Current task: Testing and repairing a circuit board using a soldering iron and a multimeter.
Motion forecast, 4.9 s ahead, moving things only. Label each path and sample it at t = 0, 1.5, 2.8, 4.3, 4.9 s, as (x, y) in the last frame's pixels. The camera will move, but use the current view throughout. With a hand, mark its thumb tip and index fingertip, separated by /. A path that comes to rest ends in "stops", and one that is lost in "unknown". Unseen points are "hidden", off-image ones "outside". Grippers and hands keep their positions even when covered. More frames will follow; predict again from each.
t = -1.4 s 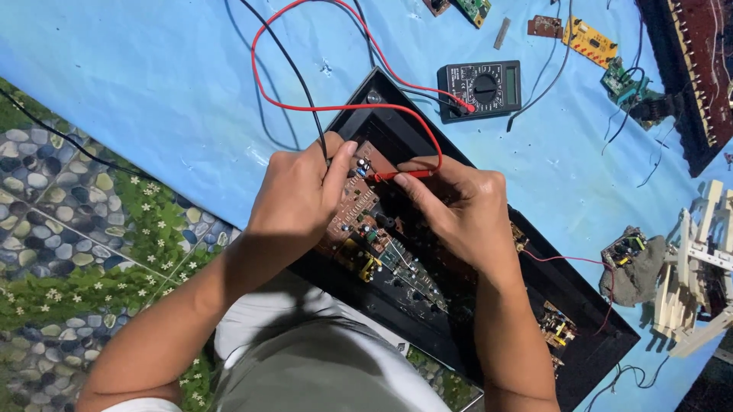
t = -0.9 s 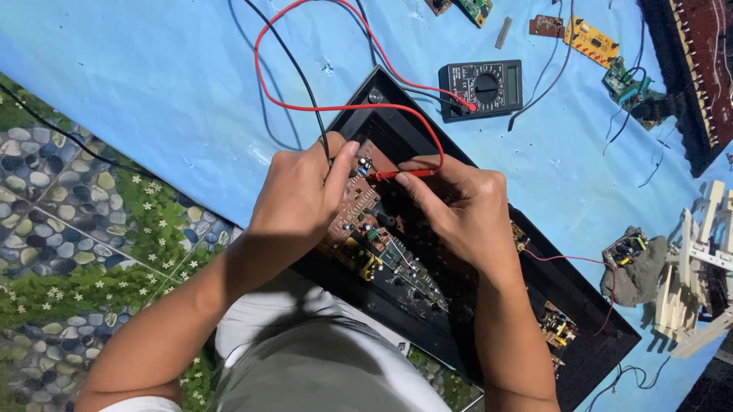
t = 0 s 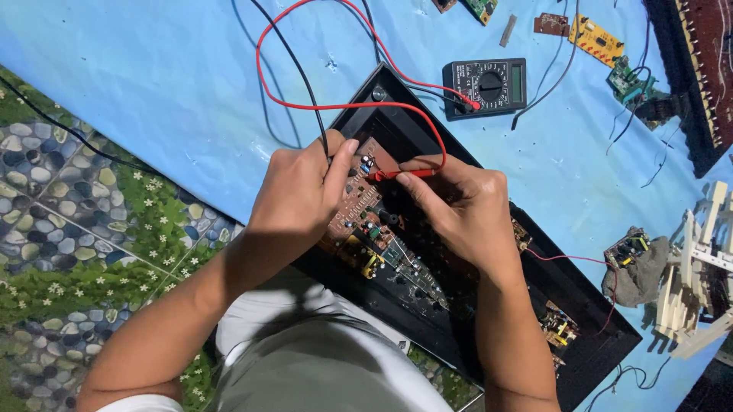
red multimeter probe: (402, 174) (401, 174) (432, 174) (372, 194) (371, 195)
black multimeter probe: (330, 161) (329, 161) (315, 181) stops
left hand: (353, 140)/(351, 179) (349, 143)/(348, 171) (326, 158)/(331, 189) (321, 168)/(319, 202) (320, 172)/(320, 198)
right hand: (406, 175)/(404, 170) (406, 176)/(405, 171) (435, 175)/(435, 168) (376, 200)/(377, 186) (375, 201)/(375, 187)

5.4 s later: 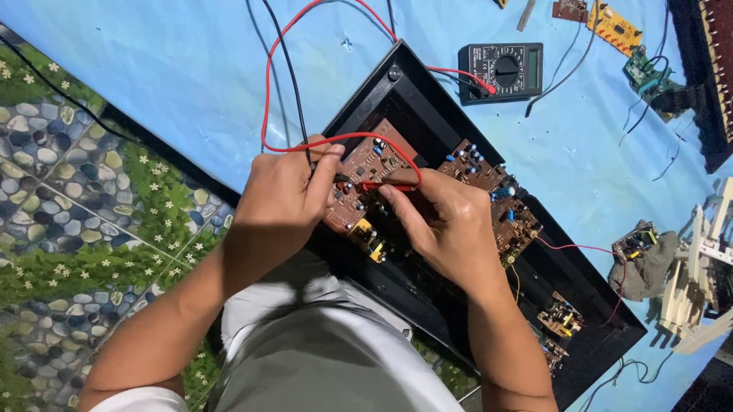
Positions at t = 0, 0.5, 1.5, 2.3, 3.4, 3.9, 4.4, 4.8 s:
red multimeter probe: (386, 187) (369, 187) (358, 199) (366, 197) (371, 205) (380, 203) stops
black multimeter probe: (325, 172) (304, 183) (298, 194) (303, 196) (309, 198) (309, 198) (314, 196) (321, 194)
left hand: (334, 158)/(339, 175) (309, 174)/(314, 172) (305, 177)/(296, 211) (308, 183)/(319, 193) (318, 176)/(317, 221) (320, 176)/(318, 224) (325, 176)/(323, 210) (329, 178)/(328, 201)
right hand: (390, 194)/(391, 179) (371, 194)/(372, 181) (358, 211)/(355, 189) (372, 208)/(368, 189) (370, 209)/(370, 204) (380, 208)/(379, 200) stops

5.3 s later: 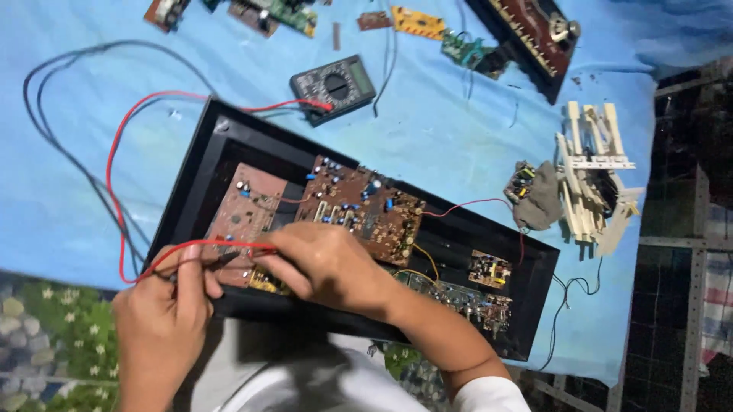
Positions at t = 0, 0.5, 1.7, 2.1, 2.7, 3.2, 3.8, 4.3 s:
red multimeter probe: (263, 250) (263, 250) (261, 238) (260, 239) (270, 227) stops
left hand: (190, 257)/(212, 266) (187, 253)/(210, 264) (186, 240)/(219, 282) (185, 236)/(219, 277) (192, 230)/(224, 268) (193, 233)/(222, 268) (194, 230)/(225, 270) (194, 226)/(226, 268)
right hand: (266, 263)/(260, 248) (267, 260)/(271, 254) (265, 242)/(260, 233) (265, 240)/(259, 235) (274, 229)/(269, 225) (271, 234)/(263, 232) stops

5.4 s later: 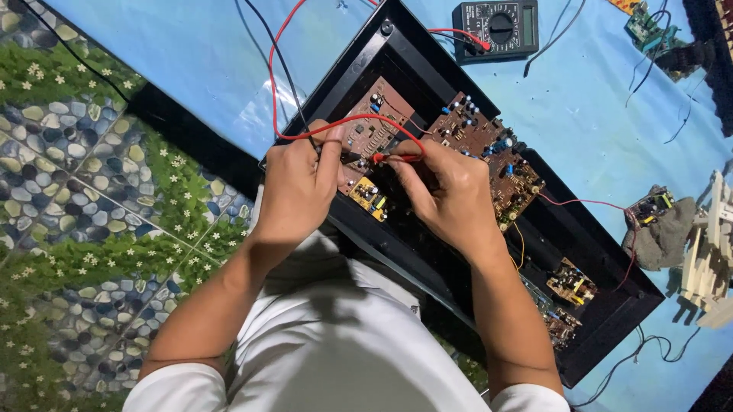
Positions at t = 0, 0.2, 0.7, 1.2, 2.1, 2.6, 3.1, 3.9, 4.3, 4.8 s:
black multimeter probe: (333, 152) (334, 150) (335, 151) (333, 150) (337, 148) (338, 145) (337, 144) (343, 143) stops
left hand: (336, 128)/(346, 173) (338, 126)/(347, 164) (339, 127)/(347, 165) (342, 127)/(347, 167) (340, 124)/(354, 153) (337, 119)/(354, 145) (338, 118)/(353, 143) (346, 116)/(360, 148) stops
right hand: (396, 161)/(393, 157) (396, 158)/(394, 157) (397, 160)/(396, 157) (395, 159)/(393, 156) (396, 155)/(394, 149) (398, 154)/(397, 148) (397, 154)/(397, 149) (400, 153)/(401, 148) stops

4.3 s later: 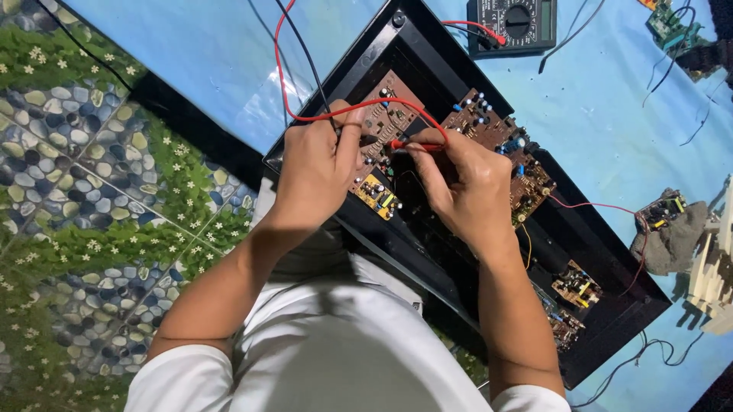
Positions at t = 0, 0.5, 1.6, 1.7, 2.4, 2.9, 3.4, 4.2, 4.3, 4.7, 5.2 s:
black multimeter probe: (353, 136) (358, 136) (356, 135) (355, 135) (360, 133) (358, 134) (360, 134) (364, 130) stops
left hand: (357, 110)/(369, 139) (361, 111)/(375, 139) (359, 106)/(373, 138) (358, 106)/(371, 137) (364, 110)/(376, 138) (364, 105)/(376, 141) (364, 106)/(379, 137) (368, 103)/(378, 141) (368, 102)/(378, 138) (373, 100)/(383, 129) (373, 99)/(378, 131)
right hand: (413, 145)/(412, 141) (414, 145)/(414, 142) (418, 143)/(417, 140) (417, 144)/(415, 140) (417, 143)/(416, 139) (419, 142)/(418, 138) (419, 142)/(418, 140) (423, 141)/(424, 136) (423, 141)/(424, 137) (424, 139)/(425, 136) (430, 134)/(427, 134)

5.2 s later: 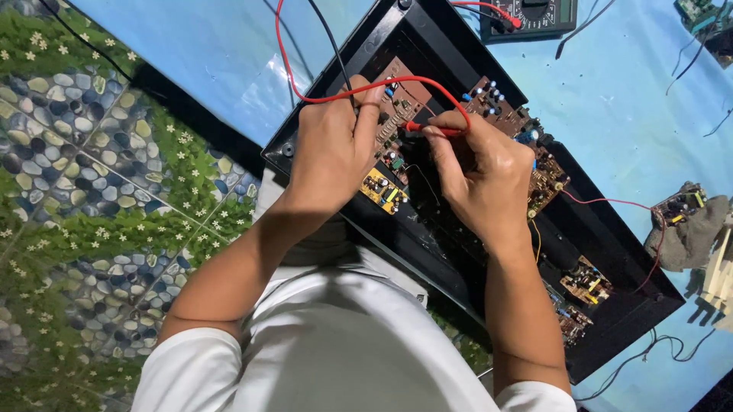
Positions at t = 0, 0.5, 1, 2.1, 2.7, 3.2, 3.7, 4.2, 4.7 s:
red multimeter probe: (433, 129) (433, 129) (437, 127) (438, 126) (440, 125) (441, 124) (443, 123) stops
black multimeter probe: (368, 113) (371, 89) (368, 87) (373, 93) (373, 91) (378, 90) stops
left hand: (376, 86)/(381, 120) (380, 65)/(375, 101) (378, 61)/(369, 118) (380, 61)/(369, 119) (380, 60)/(379, 101) (387, 59)/(387, 91) (385, 59)/(384, 96) (386, 63)/(388, 90) (391, 58)/(391, 91)
right hand: (436, 124)/(433, 124) (436, 131)/(439, 121) (438, 129)/(441, 117) (436, 125)/(441, 115) (441, 127)/(445, 117) (440, 124)/(446, 114) (445, 124)/(449, 114) (442, 125)/(447, 115) (450, 122)/(453, 110)

